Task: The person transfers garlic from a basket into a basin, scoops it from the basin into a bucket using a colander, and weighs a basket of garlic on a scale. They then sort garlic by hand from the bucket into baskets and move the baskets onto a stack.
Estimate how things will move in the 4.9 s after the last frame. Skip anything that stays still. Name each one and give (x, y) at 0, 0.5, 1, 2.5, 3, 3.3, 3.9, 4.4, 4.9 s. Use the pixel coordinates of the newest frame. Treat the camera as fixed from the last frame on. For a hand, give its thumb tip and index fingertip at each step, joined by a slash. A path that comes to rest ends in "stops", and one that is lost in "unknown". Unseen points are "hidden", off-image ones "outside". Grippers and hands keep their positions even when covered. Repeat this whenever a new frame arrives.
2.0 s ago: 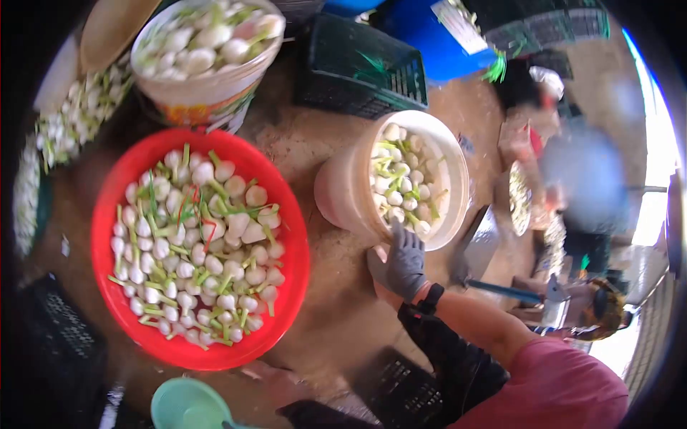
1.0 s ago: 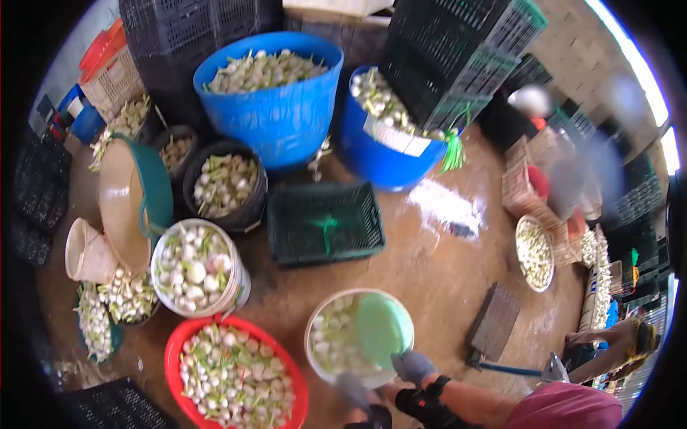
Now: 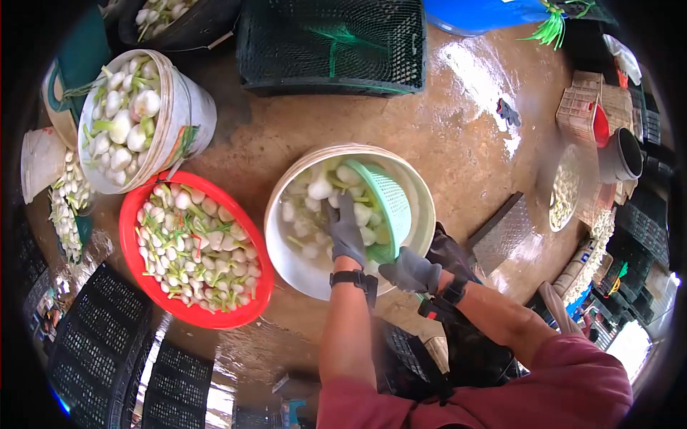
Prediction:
light green plastic colander: (384, 207) (394, 208) (387, 29) (417, 220) (378, 19) outside (401, 159) (276, 320) (310, 295)
scoop of white garlic bulbs: (354, 204) (377, 207) (340, 35) (311, 45) hidden hidden hidden hidden hidden
left hand: (346, 198)/(342, 195) (365, 216)/(338, 202) (325, 180)/(319, 171) (363, 231)/(365, 212) (346, 8)/(345, 10) (342, 62)/(341, 72) (533, 262)/(517, 207) (401, 404)/(390, 393) (426, 376)/(430, 356)
right hand: (379, 268)/(385, 273) (450, 292)/(443, 283) (428, 86)/(433, 90) (429, 306)/(420, 302) (421, 69)/(424, 75) (426, 31)/(431, 36) (608, 244)/(588, 247) unknown

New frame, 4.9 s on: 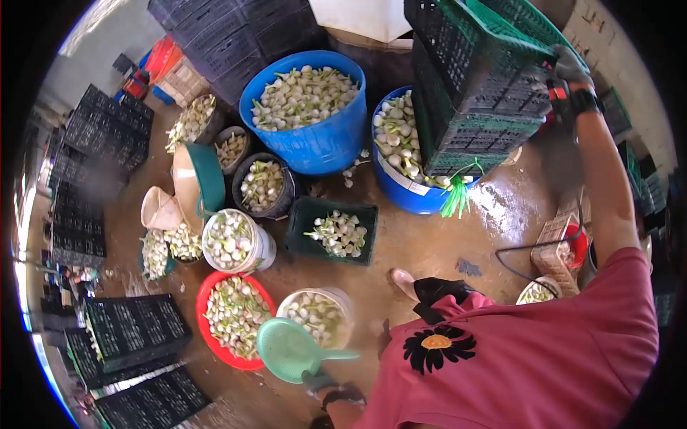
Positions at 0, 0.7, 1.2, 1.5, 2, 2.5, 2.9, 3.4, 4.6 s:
light green plastic colander: (289, 350) (285, 399) (306, 400) (299, 361) (318, 285) (312, 307) (320, 305) (316, 312) (311, 315)
dark green mesh-lined crate: (496, 51) (274, 176) (316, 229) (330, 229) stops
scoop of white garlic bulbs: hidden hidden hidden hidden hidden hidden hidden (305, 321) (300, 250)
left hand: (303, 372)/(310, 368) (312, 411)/(310, 413) (324, 416)/(328, 409) (312, 378)/(315, 375) (324, 309)/(332, 302) (290, 332)/(295, 336) (310, 325)/(309, 326) (293, 319)/(296, 317) (284, 327)/(290, 330)
right hand: (547, 54)/(547, 45) (424, 169)/(404, 178) (366, 216)/(364, 219) (376, 217)/(375, 219) (340, 309)/(338, 311) (323, 332)/(325, 333) (332, 336)/(333, 335) (333, 336)/(334, 337) (320, 340)/(323, 341)

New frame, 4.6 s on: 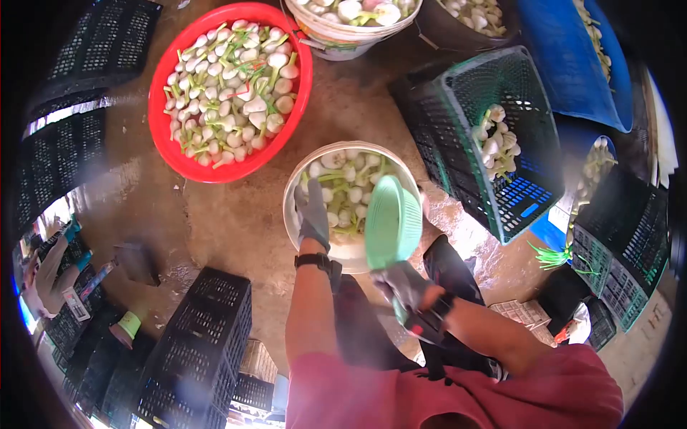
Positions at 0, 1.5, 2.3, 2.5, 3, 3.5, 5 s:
light green plastic colander: (392, 222) (545, 195) (562, 209) (482, 228) (321, 180) (284, 257) (355, 229)
dark green mesh-lined crate: (625, 241) (625, 241) (625, 241) (625, 241) (642, 261) (656, 251) (277, 253)
left hand: (313, 182)/(307, 184) (549, 180)/(526, 155) (440, 242)/(433, 224) (444, 254)/(457, 244) (301, 247)/(316, 224) (285, 316)/(297, 291) (333, 294)/(333, 269)
right hand: (374, 273)/(379, 280) (520, 267)/(515, 252) (521, 289)/(523, 286) (482, 329)/(470, 309) (643, 305)/(638, 293) (631, 302)/(631, 301) (451, 333)/(478, 296)

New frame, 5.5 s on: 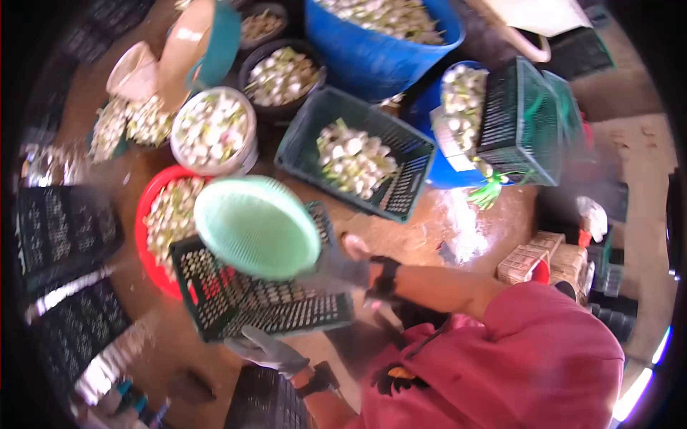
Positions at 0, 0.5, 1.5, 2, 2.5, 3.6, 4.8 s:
light green plastic colander: (258, 227) (327, 185) (289, 248) (301, 249) (314, 244) (251, 315) (304, 246)
dark green mesh-lined crate: (261, 284) (255, 301) (268, 326) (259, 329) stops
scoop of white garlic bulbs: hidden hidden hidden hidden (314, 254) (263, 326) (263, 326)
left hand: (246, 329)/(228, 334) (257, 347)/(248, 345) (268, 360)/(267, 360) (271, 270)/(260, 280) (275, 263)/(277, 259) (265, 345)/(268, 340) (271, 267)/(281, 259)
right hand: (299, 278)/(290, 262) (350, 244)/(354, 255) (310, 270)/(314, 267) (327, 270)/(327, 268) (341, 271)/(342, 269) (287, 338)/(281, 334) (325, 281)/(328, 279)

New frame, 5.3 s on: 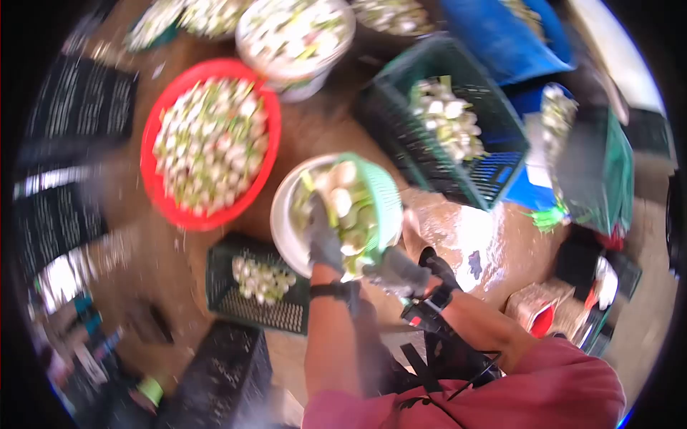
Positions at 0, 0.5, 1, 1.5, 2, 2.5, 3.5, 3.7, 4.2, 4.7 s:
light green plastic colander: (368, 208) (611, 146) (631, 168) (555, 159) (344, 193) (337, 209) (548, 174) (620, 169) (666, 227) (637, 186)
scoop of white garlic bulbs: (346, 209) (539, 110) (589, 166) (593, 162) stops
scoop of white garlic bulbs: hidden hidden hidden hidden hidden (334, 226) (461, 157) (576, 132) (643, 202) (611, 166)
left hand: (309, 199)/(321, 191) (627, 105)/(607, 109) (626, 160)/(626, 170) (423, 196)/(408, 201) (290, 219)/(297, 226) (304, 193)/(319, 203) (553, 113)/(523, 125) (648, 144)/(631, 149) (668, 208)/(655, 199) (641, 189)/(638, 190)
right hand: (363, 268)/(365, 271) (597, 202)/(593, 195) (623, 199)/(622, 201) (566, 221)/(558, 223) (363, 229)/(366, 229) (347, 244)/(353, 247) (546, 245)/(541, 249) (618, 224)/(615, 223) (658, 230)/(656, 238) (633, 205)/(632, 205)

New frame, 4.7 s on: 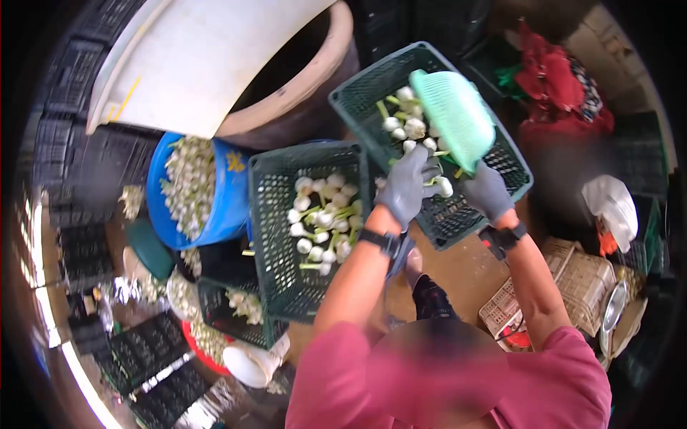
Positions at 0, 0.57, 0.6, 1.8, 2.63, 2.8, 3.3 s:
light green plastic colander: (454, 118) (504, 162) (504, 162) (505, 163) (506, 165) (509, 166) (503, 174)
scoop of white garlic bulbs: (413, 129) (427, 146) stops
left hand: (423, 154)/(432, 153) (308, 181)/(298, 172) (310, 181)/(299, 171) (318, 214)/(307, 203) (318, 242)/(313, 235) (319, 239)/(316, 235) (411, 131)/(408, 127)
right hand: (464, 177)/(471, 172) (468, 217)/(469, 217) (466, 216)/(467, 216) (466, 212)/(467, 217) (467, 212)/(464, 219) (468, 214)/(465, 219) (475, 223)/(473, 227)

